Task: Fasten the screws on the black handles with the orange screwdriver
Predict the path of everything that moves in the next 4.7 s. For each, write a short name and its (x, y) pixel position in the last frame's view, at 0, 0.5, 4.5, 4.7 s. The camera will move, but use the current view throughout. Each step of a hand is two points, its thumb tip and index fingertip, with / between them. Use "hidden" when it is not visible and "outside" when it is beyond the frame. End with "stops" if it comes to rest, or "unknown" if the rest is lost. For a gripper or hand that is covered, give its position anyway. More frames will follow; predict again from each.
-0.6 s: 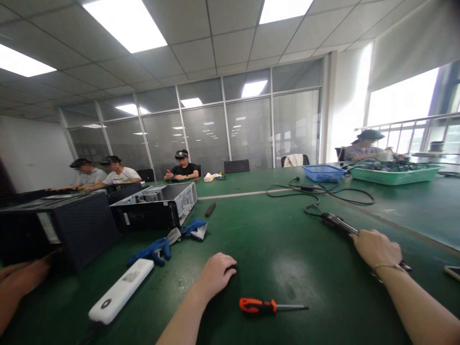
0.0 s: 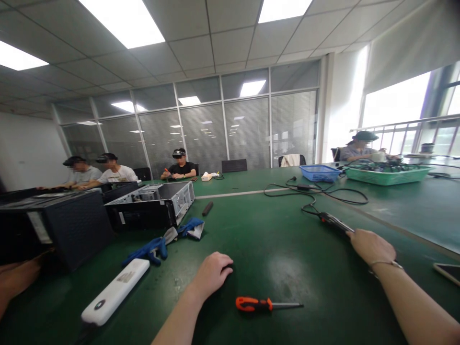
black handle cover: hidden hidden (331, 226) (308, 237)
right hand: (347, 231)/(354, 242) (347, 235)/(354, 243) (340, 236)/(344, 233) (324, 244)/(323, 237)

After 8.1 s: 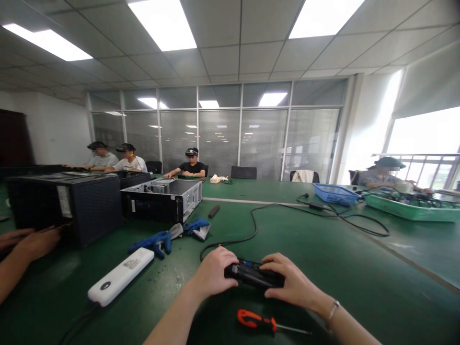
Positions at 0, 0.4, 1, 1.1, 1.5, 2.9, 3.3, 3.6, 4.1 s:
black handle cover: (253, 276) (249, 261) (249, 262) (248, 261) (246, 261) (253, 264) stops
left hand: (238, 290)/(241, 266) (233, 272)/(236, 252) (231, 269)/(235, 252) (230, 269)/(234, 251) (227, 270)/(232, 252) (236, 274)/(239, 256) (234, 273)/(238, 254) stops
right hand: (269, 293)/(261, 271) (269, 276)/(260, 257) (268, 274)/(260, 257) (267, 274)/(259, 257) (265, 276)/(256, 258) (273, 275)/(265, 261) (272, 272)/(265, 259) stops

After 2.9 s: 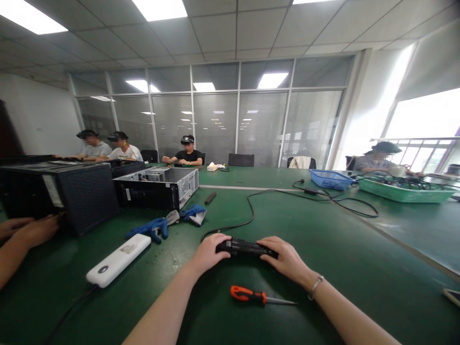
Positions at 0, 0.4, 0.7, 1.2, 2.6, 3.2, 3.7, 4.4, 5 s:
orange-handled screwdriver: (263, 298) (263, 298) (263, 298) (263, 298) (263, 298) (263, 298) (263, 298) (263, 298) (247, 227)
right hand: (264, 256)/(257, 244) (263, 253)/(257, 242) (263, 252)/(258, 241) (263, 252)/(258, 241) (263, 251)/(257, 241) (263, 253)/(258, 242) (263, 255)/(257, 244) (252, 266)/(248, 252) (246, 233)/(249, 213)

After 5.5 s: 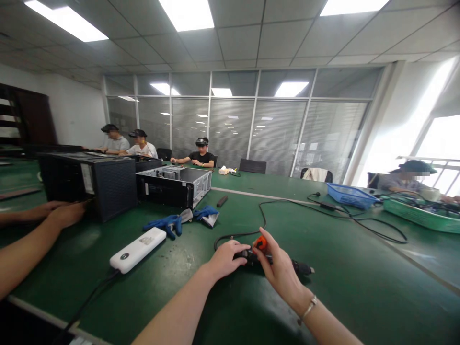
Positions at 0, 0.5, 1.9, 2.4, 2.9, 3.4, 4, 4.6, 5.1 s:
orange-handled screwdriver: (259, 245) (254, 249) (254, 251) (255, 251) (265, 244) (273, 239) (274, 237) (269, 236) (269, 237)
left hand: (245, 263)/(250, 249) (247, 260)/(250, 251) (246, 260)/(250, 252) (247, 259)/(251, 252) (247, 261)/(253, 251) (254, 269)/(259, 256) stops
right hand: (259, 252)/(259, 230) (258, 256)/(252, 239) (258, 258)/(252, 240) (259, 259)/(253, 241) (268, 250)/(273, 231) (276, 239)/(289, 220) (277, 237)/(288, 219) (271, 241)/(278, 219) (271, 241)/(277, 220)

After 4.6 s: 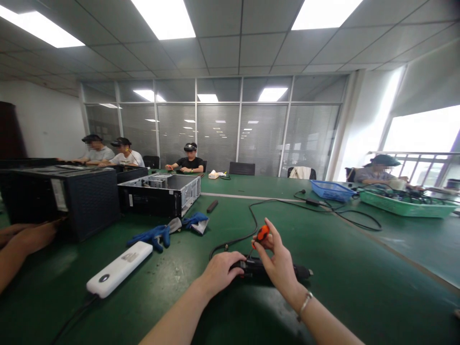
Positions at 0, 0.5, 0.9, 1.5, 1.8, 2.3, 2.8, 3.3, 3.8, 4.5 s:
orange-handled screwdriver: (258, 240) (258, 240) (257, 241) (256, 244) (256, 245) (256, 243) (257, 243) (242, 241) (239, 246) (231, 249)
left hand: (243, 273)/(247, 263) (243, 273)/(248, 262) (243, 274)/(248, 262) (243, 273)/(249, 262) (243, 274)/(249, 262) (242, 274)/(246, 260) (233, 270)/(235, 262) (228, 267)/(232, 264) (229, 264)/(233, 264) (228, 262)/(232, 265)
right hand: (258, 244)/(265, 222) (259, 244)/(263, 222) (260, 244)/(263, 222) (258, 248)/(259, 228) (257, 248)/(259, 228) (256, 248)/(258, 228) (258, 247)/(260, 225) (245, 247)/(251, 224) (242, 253)/(241, 231) (236, 255)/(228, 235)

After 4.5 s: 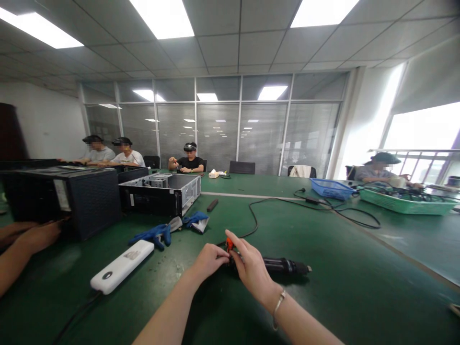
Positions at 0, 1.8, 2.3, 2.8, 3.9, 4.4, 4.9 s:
orange-handled screwdriver: (230, 246) (231, 251) (229, 255) (231, 249) (230, 254) (230, 254) (237, 253)
black handle cover: (264, 263) (255, 261) (273, 264) (268, 263) stops
right hand: (236, 252)/(227, 232) (291, 293)/(286, 303) (230, 262)/(227, 252) (232, 254)/(227, 238) (233, 259)/(225, 244) (236, 259)/(225, 244) (241, 264)/(241, 247)

